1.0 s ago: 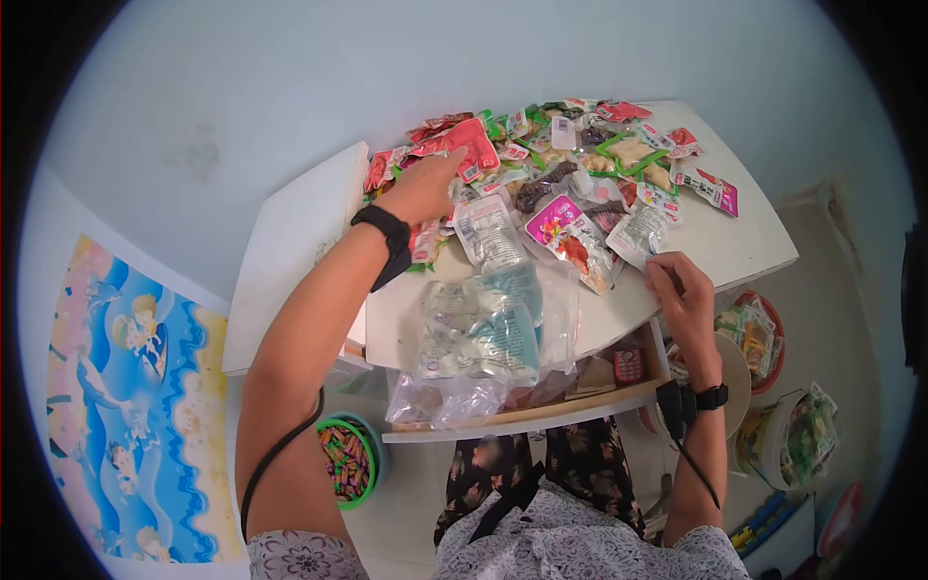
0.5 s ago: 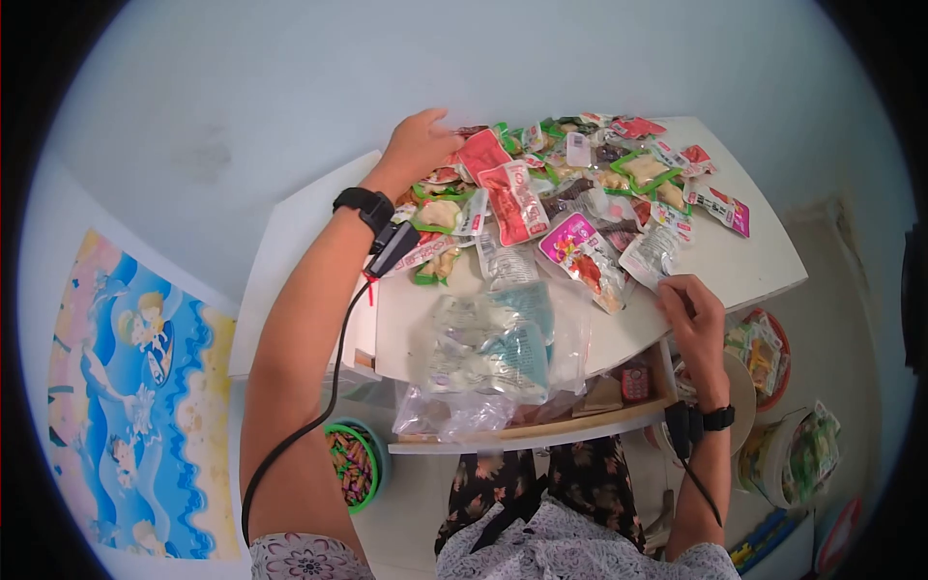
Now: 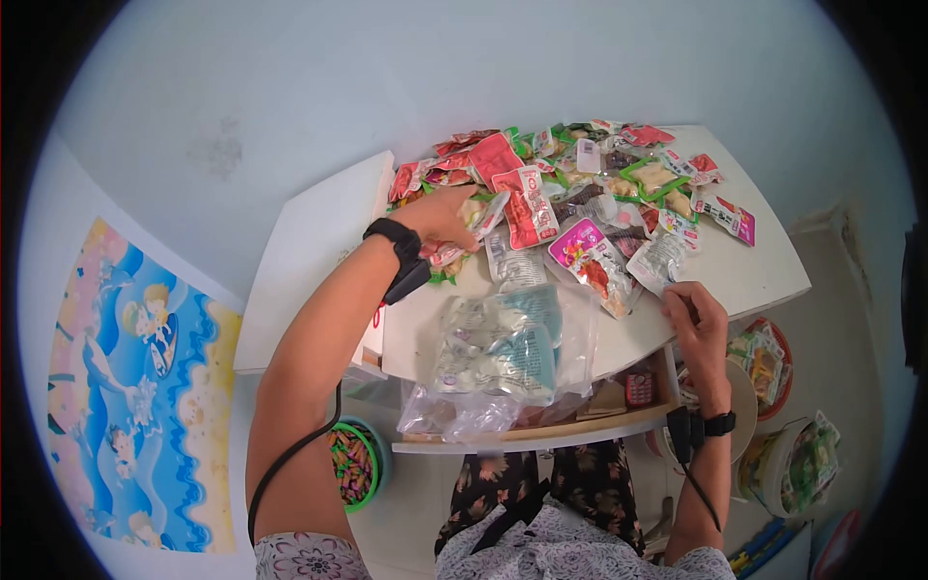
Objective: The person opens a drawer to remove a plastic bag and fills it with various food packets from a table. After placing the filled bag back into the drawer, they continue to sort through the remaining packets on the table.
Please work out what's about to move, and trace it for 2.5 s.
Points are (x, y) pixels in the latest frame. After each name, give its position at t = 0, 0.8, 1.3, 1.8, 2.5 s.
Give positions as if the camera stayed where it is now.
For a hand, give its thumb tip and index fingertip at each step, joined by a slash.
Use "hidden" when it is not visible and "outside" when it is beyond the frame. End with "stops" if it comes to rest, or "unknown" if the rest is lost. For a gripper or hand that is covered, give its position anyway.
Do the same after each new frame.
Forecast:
green-edged packet of pale food: (471, 212) (541, 154) stops
left hand: (476, 249)/(470, 190) (465, 152)/(443, 141) (482, 186)/(469, 170) (452, 157)/(458, 142) (413, 194)/(419, 178)

